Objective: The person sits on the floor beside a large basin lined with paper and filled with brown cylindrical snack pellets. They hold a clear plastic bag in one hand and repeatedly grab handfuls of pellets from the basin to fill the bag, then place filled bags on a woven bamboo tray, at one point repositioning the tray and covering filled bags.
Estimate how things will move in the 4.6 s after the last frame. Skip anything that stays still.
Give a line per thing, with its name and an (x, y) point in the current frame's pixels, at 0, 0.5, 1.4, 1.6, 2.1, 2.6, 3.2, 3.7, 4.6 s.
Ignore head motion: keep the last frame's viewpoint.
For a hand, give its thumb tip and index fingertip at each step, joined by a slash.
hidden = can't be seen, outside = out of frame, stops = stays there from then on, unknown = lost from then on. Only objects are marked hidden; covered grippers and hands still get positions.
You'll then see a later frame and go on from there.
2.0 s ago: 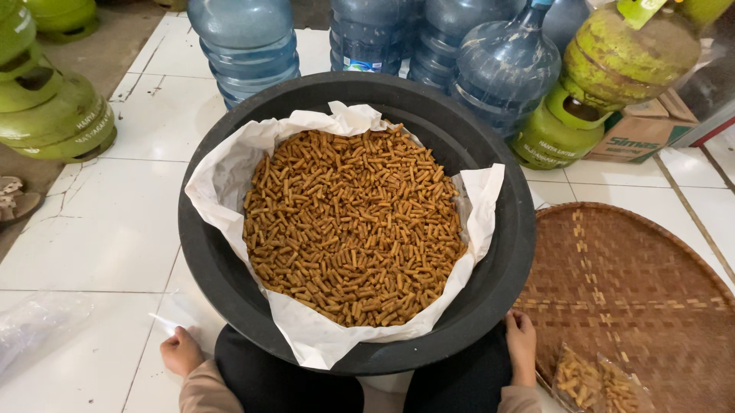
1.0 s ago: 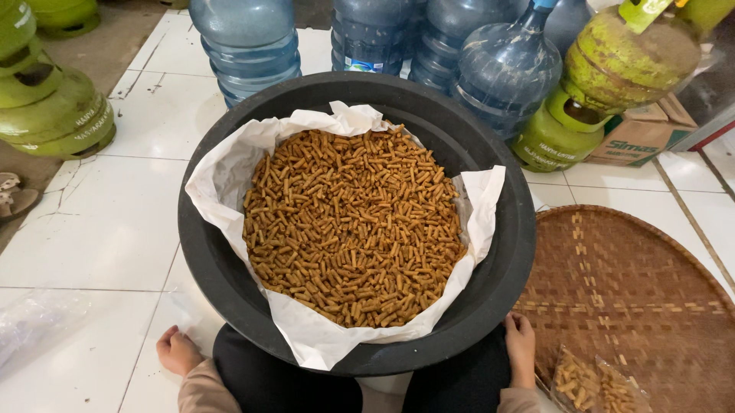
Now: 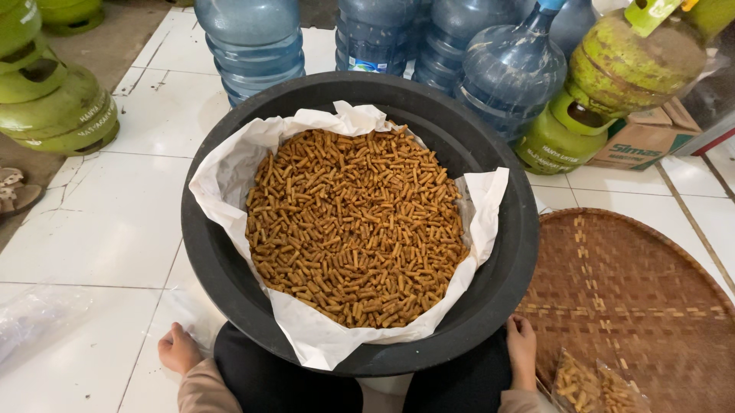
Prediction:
clear plastic bag: hidden hidden hidden hidden hidden (113, 255) (367, 181) (366, 213) (344, 213)
left hand: (165, 310)/(174, 321) (158, 313)/(175, 318) (159, 311)/(179, 315) (159, 310)/(180, 316) (162, 305)/(183, 317) (78, 267)/(72, 269) (359, 162)/(358, 160) (362, 181)/(361, 179) (370, 206)/(363, 186)
right hand: (508, 306)/(506, 305) (508, 306)/(505, 306) (507, 306)/(506, 306) (506, 306)/(505, 307) (508, 307)/(506, 308) (579, 283)/(589, 279) (400, 164)/(404, 156) (388, 187)/(390, 179) (375, 208)/(374, 200)

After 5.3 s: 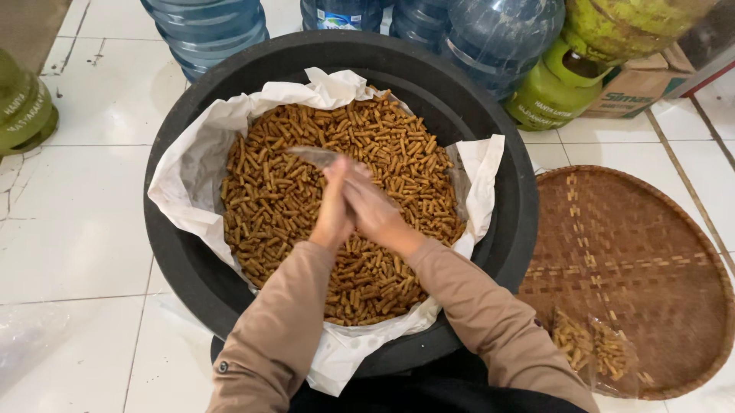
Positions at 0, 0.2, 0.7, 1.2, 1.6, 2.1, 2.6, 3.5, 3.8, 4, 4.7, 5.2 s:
clear plastic bag: (327, 164) (380, 177) (297, 174) (327, 185) (329, 168) (328, 159) (332, 156) (319, 151) (322, 151) (325, 151) (316, 149) (328, 157)
handful of brown snack pellets: hidden hidden hidden hidden (387, 203) (396, 103) (352, 114) hidden hidden hidden hidden hidden
handful of brown snack pellets: hidden hidden hidden hidden hidden hidden hidden hidden (378, 198) (378, 119) hidden hidden
left hand: (344, 153)/(357, 155) (376, 172)/(376, 155) (239, 168)/(242, 171) (269, 174)/(283, 175) (272, 176)/(297, 164) (278, 174)/(307, 160) (282, 175)/(311, 158) (266, 172)/(298, 150) (269, 177)/(293, 159) (271, 175)/(297, 158) (267, 177)/(292, 150) (299, 146)/(321, 134)
right hand: (338, 192)/(324, 171) (371, 158)/(370, 129) (391, 124)/(388, 124) (377, 129)/(396, 115) (380, 221)/(370, 185) (389, 109)/(396, 73) (339, 96)/(342, 80) (345, 247)/(338, 214) (363, 192)/(365, 187) (371, 112)/(380, 101) (343, 82)/(318, 109) (359, 183)/(346, 156)

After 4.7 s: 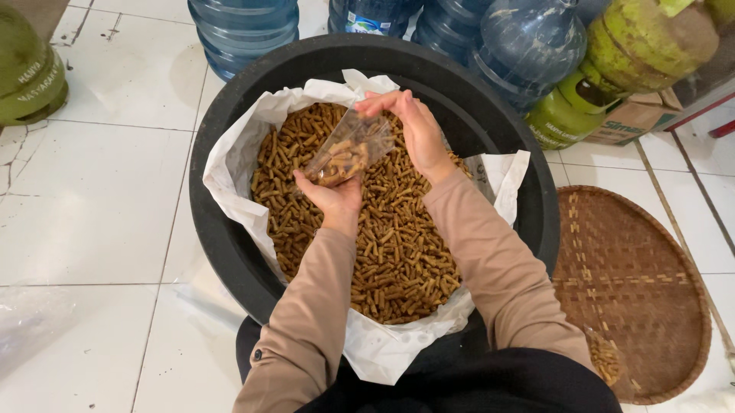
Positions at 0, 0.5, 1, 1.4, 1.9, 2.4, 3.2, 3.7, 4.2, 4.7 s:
clear plastic bag: (347, 149) (372, 158) (543, 188) (589, 314) (581, 340) (586, 342) (597, 345) stops
clear plastic bag: hidden hidden hidden hidden hidden hidden (130, 270) (341, 66) (373, 136) (418, 144)
left hand: (294, 173)/(318, 148) (334, 145)/(354, 135) (415, 199)/(418, 198) (372, 176)/(373, 172) (182, 193)/(176, 182) (213, 256)/(149, 247) (102, 267)/(101, 268) (318, 110)/(303, 118) (389, 162)/(364, 144) (429, 203)/(439, 169)
right hand: (409, 89)/(376, 112) (399, 186)/(391, 159) (527, 226)/(559, 192) (584, 319)/(603, 308) (575, 345)/(591, 337) (458, 229)/(458, 195) (402, 232)/(393, 209) (392, 209)/(385, 180) (400, 190)/(404, 157) (427, 168)/(431, 137)

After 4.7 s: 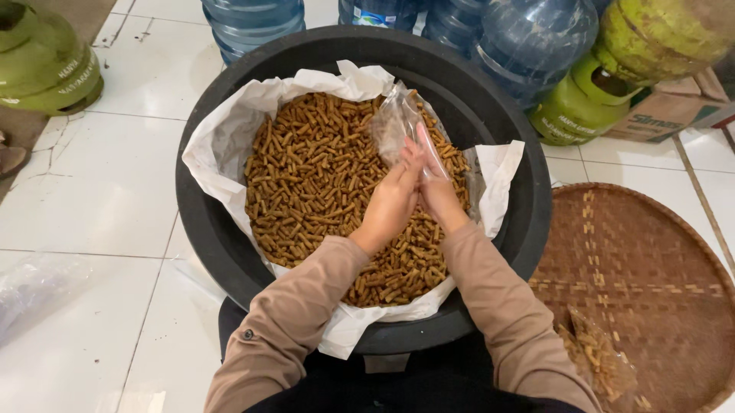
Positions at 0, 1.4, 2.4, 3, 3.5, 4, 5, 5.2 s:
clear plastic bag: (404, 132) (337, 135) (337, 136) (329, 128) (334, 130) (342, 134) (334, 140) (350, 147)
handful of brown snack pellets: hidden hidden hidden hidden (410, 234) (389, 63) hidden hidden
left hand: (413, 191)/(422, 157) (288, 141)/(311, 134) (292, 146)/(319, 138) (280, 144)/(310, 129) (286, 149)/(312, 138) (289, 147)/(320, 137) (299, 137)/(321, 124) (346, 125)/(353, 127)
right hand: (414, 157)/(422, 126) (376, 274)/(377, 231) (361, 80)/(354, 70) (338, 264)/(331, 219) (392, 240)/(384, 223) (386, 74)/(402, 38) (369, 155)/(356, 126) (380, 162)/(370, 133)

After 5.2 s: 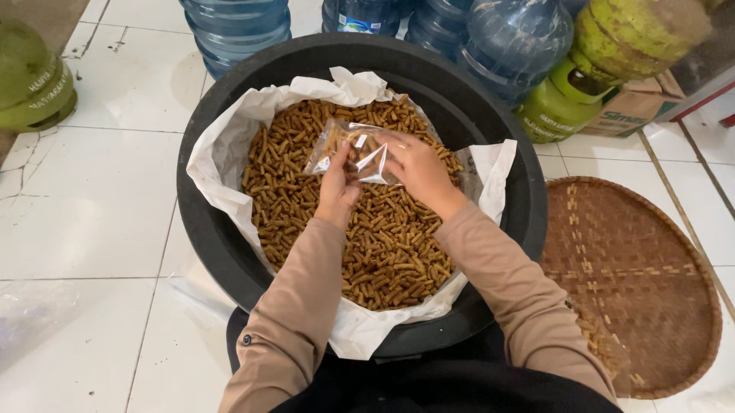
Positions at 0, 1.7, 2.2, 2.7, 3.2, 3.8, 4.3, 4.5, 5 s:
clear plastic bag: (354, 153) (633, 354) stops
clear plastic bag: hidden hidden hidden (172, 274) (270, 88) (369, 150) (348, 140) (370, 141) (373, 175)
right hand: (383, 166)/(373, 138) (633, 352)/(654, 338) (399, 206)/(397, 180) (398, 219)/(393, 195) (394, 177)/(390, 157) (396, 174)/(390, 157) (375, 182)/(370, 171) (409, 158)/(398, 132) (376, 172)/(364, 149)

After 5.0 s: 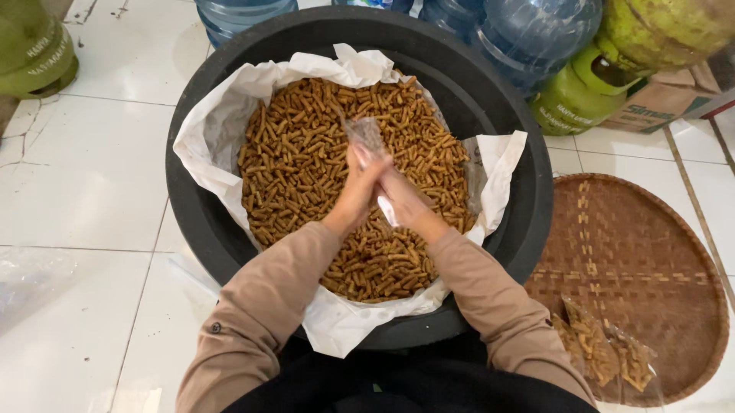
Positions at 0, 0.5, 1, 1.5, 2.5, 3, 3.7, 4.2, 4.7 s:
clear plastic bag: (371, 161) (331, 150) (336, 135) (336, 126) (333, 124) (323, 128) (331, 123) (332, 127) (337, 117)
handful of brown snack pellets: hidden hidden hidden hidden hidden hidden (418, 157) (357, 88) hidden
left hand: (391, 156)/(362, 133) (304, 112)/(280, 111) (277, 124)/(293, 129) (273, 130)/(306, 131) (263, 138)/(306, 127) (258, 138)/(291, 127) (266, 137)/(302, 125) (267, 147)/(306, 133) (269, 145)/(311, 119)
right hand: (373, 158)/(363, 133) (373, 176)/(364, 161) (362, 205)/(387, 182) (395, 260)/(380, 239) (411, 62)/(351, 64) (337, 259)/(334, 220) (399, 146)/(402, 139) (364, 59)/(358, 53) (380, 68)/(341, 58)

